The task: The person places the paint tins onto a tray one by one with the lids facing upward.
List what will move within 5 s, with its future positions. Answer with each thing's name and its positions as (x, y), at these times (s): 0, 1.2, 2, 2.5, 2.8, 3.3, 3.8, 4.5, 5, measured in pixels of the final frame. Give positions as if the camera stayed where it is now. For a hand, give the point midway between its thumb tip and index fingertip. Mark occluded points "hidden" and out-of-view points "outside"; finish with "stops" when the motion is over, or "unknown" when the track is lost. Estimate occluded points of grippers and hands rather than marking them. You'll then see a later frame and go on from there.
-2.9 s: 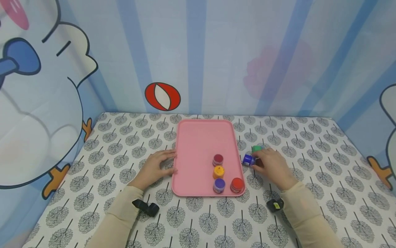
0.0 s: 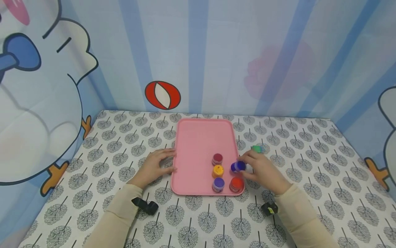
right hand: (234, 163) (231, 166) (233, 165) (237, 162) (240, 160) (245, 158) (251, 158) (257, 158) (259, 159)

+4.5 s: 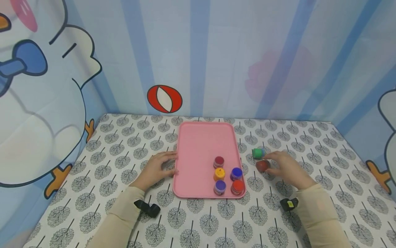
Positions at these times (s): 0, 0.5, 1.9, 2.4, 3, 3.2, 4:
brown paint tin: (263, 166) (264, 166) (261, 166) (257, 165) (249, 161) (246, 161) (236, 161)
right hand: (259, 161) (261, 161) (258, 164) (254, 163) (245, 158) (242, 157) (232, 158)

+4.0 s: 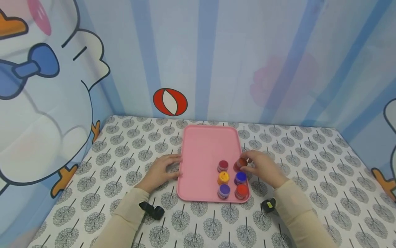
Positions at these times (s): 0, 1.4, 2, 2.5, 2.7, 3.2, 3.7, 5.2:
right hand: (236, 162) (235, 161) (240, 157) (248, 152) (252, 152) (258, 152) (260, 154) (259, 157)

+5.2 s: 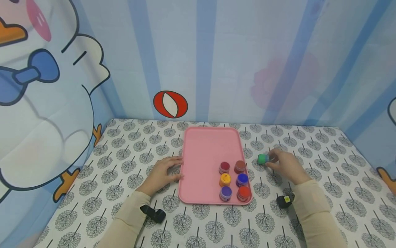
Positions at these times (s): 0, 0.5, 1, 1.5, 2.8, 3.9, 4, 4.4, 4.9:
green paint tin: (264, 159) (263, 159) (262, 159) (258, 158) (246, 156) (238, 156) (238, 155) (237, 156) hidden
right hand: (261, 157) (260, 156) (257, 154) (253, 154) (240, 152) (233, 152) stops

